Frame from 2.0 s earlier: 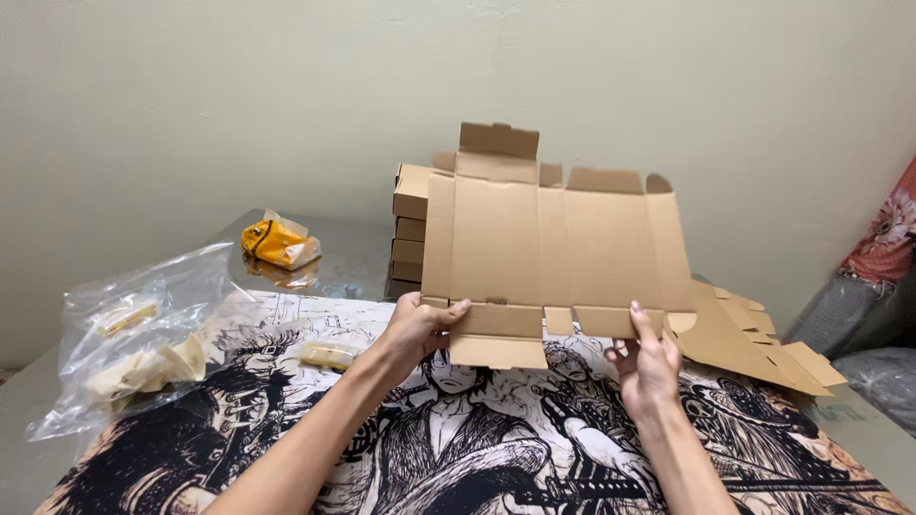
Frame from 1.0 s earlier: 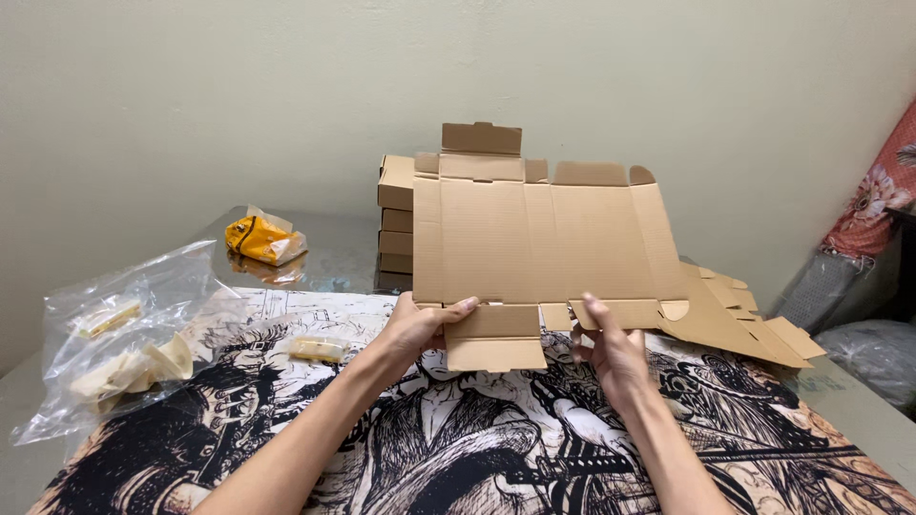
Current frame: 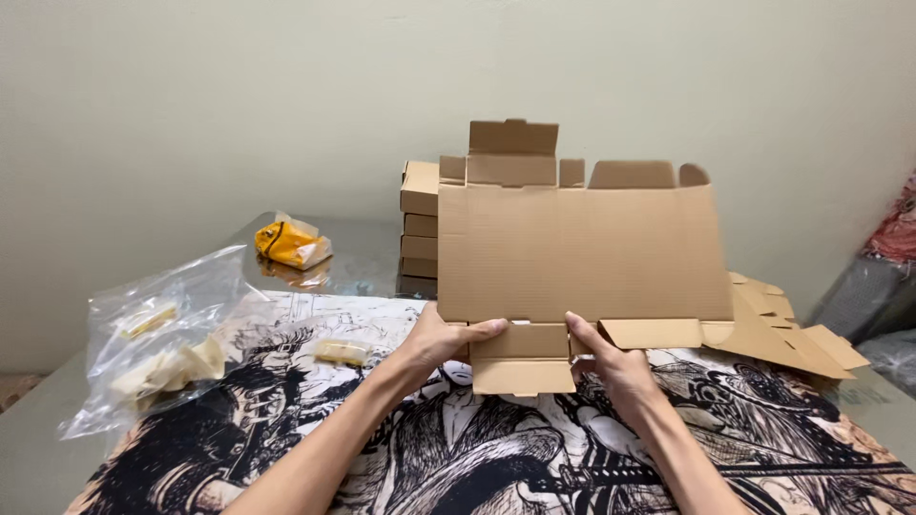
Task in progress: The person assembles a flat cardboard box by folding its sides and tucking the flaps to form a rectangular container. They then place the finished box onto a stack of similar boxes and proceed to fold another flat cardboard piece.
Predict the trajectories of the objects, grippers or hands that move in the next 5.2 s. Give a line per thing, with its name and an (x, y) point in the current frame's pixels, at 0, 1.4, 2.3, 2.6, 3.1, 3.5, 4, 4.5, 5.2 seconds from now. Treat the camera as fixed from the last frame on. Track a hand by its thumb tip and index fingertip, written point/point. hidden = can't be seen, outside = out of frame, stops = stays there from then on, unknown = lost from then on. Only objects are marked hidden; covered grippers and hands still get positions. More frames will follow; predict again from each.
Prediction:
brown cardboard mailer box: (572, 255) (524, 231) (506, 222) (500, 234) (523, 221) (532, 216) (559, 204) (563, 224) (519, 289)
left hand: (510, 323)/(491, 308) (532, 347)/(505, 325) (518, 347)/(517, 325) (519, 346)/(522, 344) (496, 283)/(493, 285) (490, 287)/(457, 288) (502, 292)/(504, 297) (527, 322)/(526, 307) (425, 247)/(433, 254)
right hand: (567, 324)/(573, 324) (590, 302)/(584, 306) (584, 309)/(581, 313) (566, 333)/(570, 337) (570, 333)/(568, 339) (608, 314)/(601, 310) (615, 301)/(615, 305) (595, 309)/(597, 310) (588, 341)/(590, 320)

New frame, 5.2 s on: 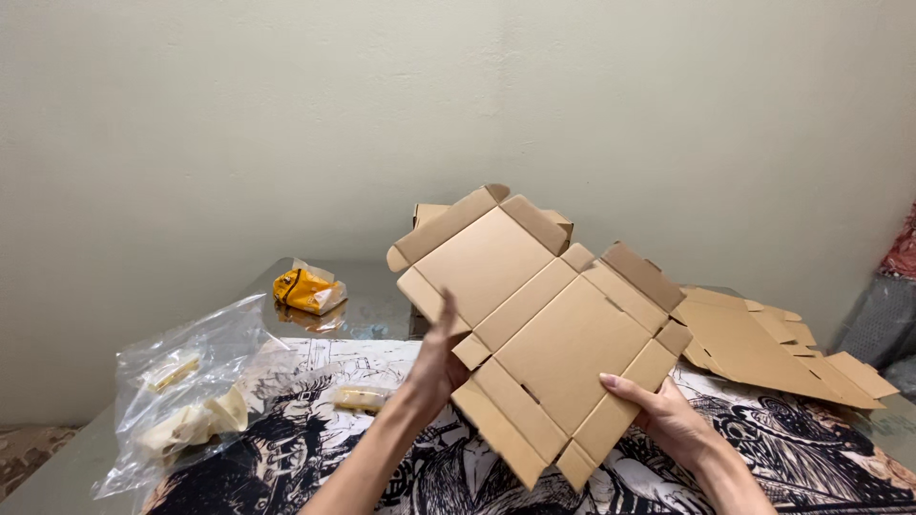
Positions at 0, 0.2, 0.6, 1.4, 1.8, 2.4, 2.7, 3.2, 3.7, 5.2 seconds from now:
brown cardboard mailer box: (537, 329) (537, 326) (529, 326) (551, 342) (537, 340) (528, 326) (528, 330) (535, 333) (569, 288) (550, 279)
left hand: (445, 294)/(450, 297) (510, 344)/(503, 347) (503, 336)/(501, 338) (444, 308)/(446, 318) (420, 299)/(411, 322) (493, 329)/(480, 351) (506, 344)/(495, 344) (502, 335)/(493, 329) (551, 374)/(544, 358) (549, 373)/(524, 334)
right hand: (609, 380)/(610, 357) (606, 374)/(607, 361) (603, 368)/(599, 368) (637, 383)/(672, 389) (623, 373)/(619, 370) (610, 375)/(606, 367) (607, 377)/(601, 373) (630, 356)/(628, 353) (615, 365)/(611, 355) (636, 360)/(643, 321)

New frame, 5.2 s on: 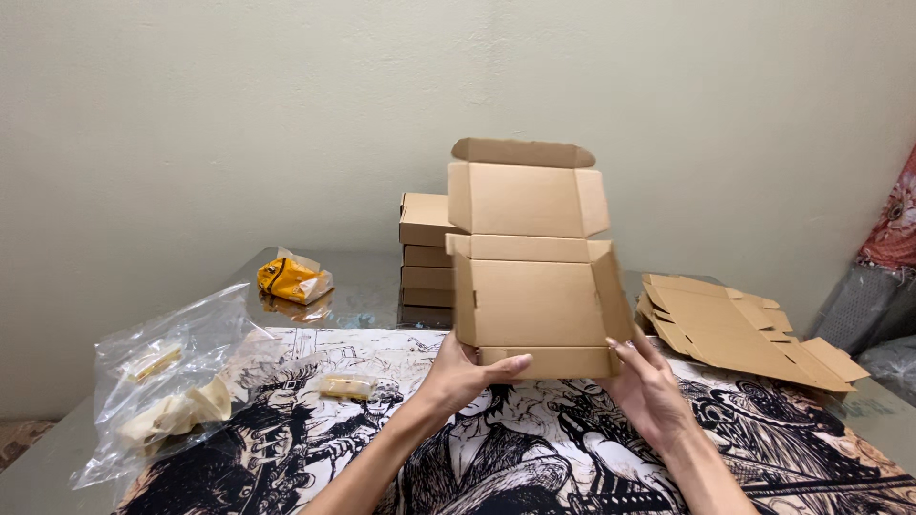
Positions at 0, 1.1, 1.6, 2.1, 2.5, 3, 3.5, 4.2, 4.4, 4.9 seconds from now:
brown cardboard mailer box: (532, 269) (527, 287) (545, 317) (541, 348) (541, 365) (544, 410) (543, 417) (503, 300) (503, 303) (493, 283)
left hand: (529, 361)/(506, 324) (472, 348)/(453, 289) (492, 323)/(473, 281) (494, 321)/(462, 297) (496, 322)/(484, 289) (499, 337)/(467, 301) (482, 343)/(475, 306) (405, 296)/(372, 285) (428, 299)/(432, 298) (451, 299)/(458, 298)
right hand: (616, 348)/(623, 310) (621, 336)/(617, 327) (623, 332)/(625, 310) (600, 341)/(598, 336) (598, 344)/(606, 311) (606, 331)/(611, 306) (603, 340)/(594, 320) (613, 360)/(614, 299) (589, 368)/(595, 320) (596, 375)/(613, 296)

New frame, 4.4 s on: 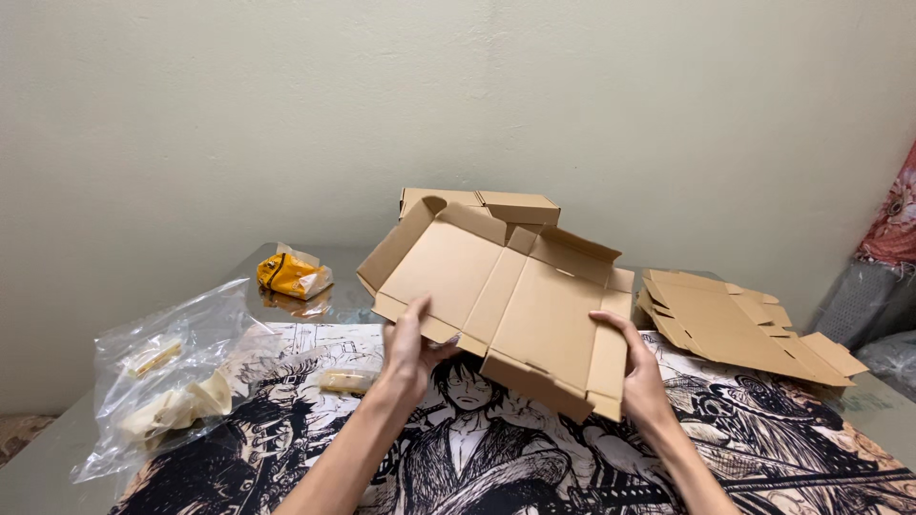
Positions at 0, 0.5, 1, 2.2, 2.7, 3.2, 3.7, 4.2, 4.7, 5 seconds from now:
brown cardboard mailer box: (504, 300) (494, 280) (542, 270) (531, 279) (535, 282) (569, 282) (574, 304) (539, 310) (572, 291) (595, 273)
left hand: (427, 296)/(432, 295) (451, 296)/(458, 295) (502, 327)/(477, 353) (527, 342)/(544, 352) (506, 336)/(522, 368) (512, 321)/(502, 323) (505, 294)/(502, 321) (479, 298)/(482, 309) (449, 268)/(483, 280) (515, 266)/(503, 245)
right hand: (590, 366)/(597, 317) (597, 373)/(614, 293) (591, 358)/(612, 301) (568, 350)/(595, 294) (545, 369)/(547, 339) (547, 371)/(542, 369) (592, 353)/(583, 329) (653, 343)/(618, 347) (626, 367)/(589, 330) (610, 352)/(623, 345)

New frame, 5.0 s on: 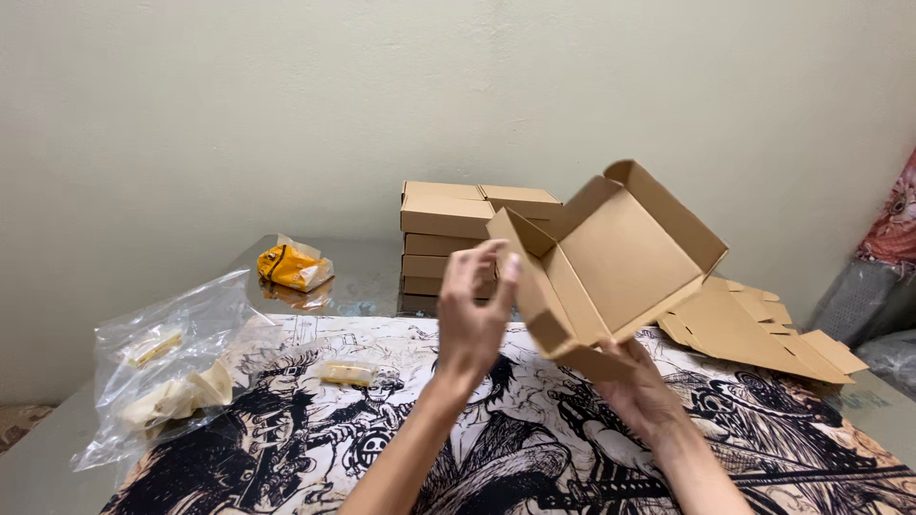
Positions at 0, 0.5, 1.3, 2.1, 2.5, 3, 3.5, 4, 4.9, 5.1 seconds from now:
brown cardboard mailer box: (594, 272) (598, 265) (605, 266) (597, 285) (643, 327) (559, 281) (644, 322) (668, 331) (587, 259) (584, 267)
left hand: (514, 263)/(502, 242) (613, 346)/(624, 301) (533, 338)/(504, 319) (581, 348)/(558, 329) (575, 390)/(567, 362) (575, 358)/(543, 341) (573, 387)/(567, 346) (586, 389)/(564, 346) (571, 335)/(518, 316) (506, 293)/(479, 272)
right hand: (608, 351)/(621, 344) (586, 349)/(584, 320) (631, 324)/(579, 324) (590, 335)/(596, 332) (564, 335)/(563, 338) (583, 334)/(582, 308) (574, 353)/(569, 346) (576, 350)/(570, 355) (604, 331)/(600, 330) (615, 333)/(604, 329)

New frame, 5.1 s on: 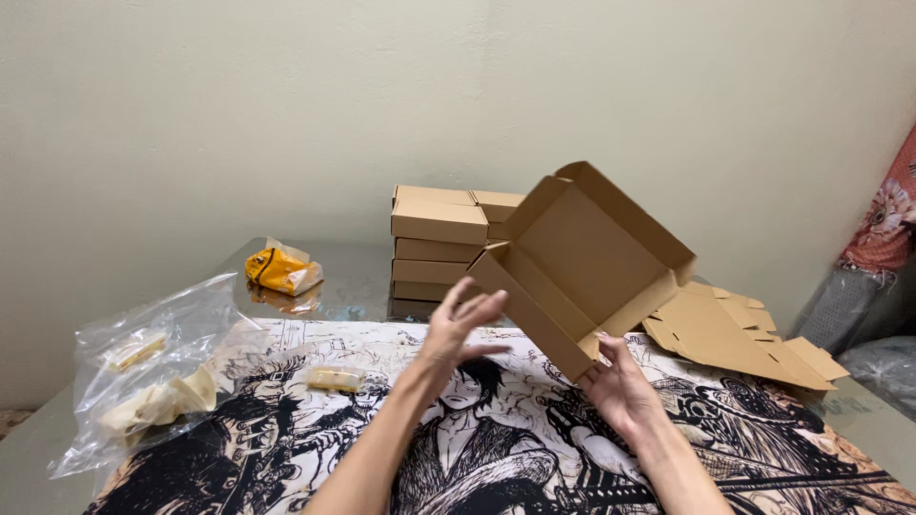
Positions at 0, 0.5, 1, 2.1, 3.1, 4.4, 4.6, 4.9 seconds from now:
brown cardboard mailer box: (575, 272) (549, 281) (551, 323) (527, 344) (540, 288) (537, 251) stops
left hand: (499, 298)/(471, 276) (493, 307)/(464, 276) (504, 312)/(485, 331) (493, 299)/(477, 297) unknown
right hand: (605, 337)/(594, 333) (611, 331)/(605, 322) (634, 335)/(620, 375) (600, 291)/(582, 299) (582, 303)/(594, 292) (493, 286)/(503, 260) (496, 285)/(500, 261) (500, 271)/(510, 234)

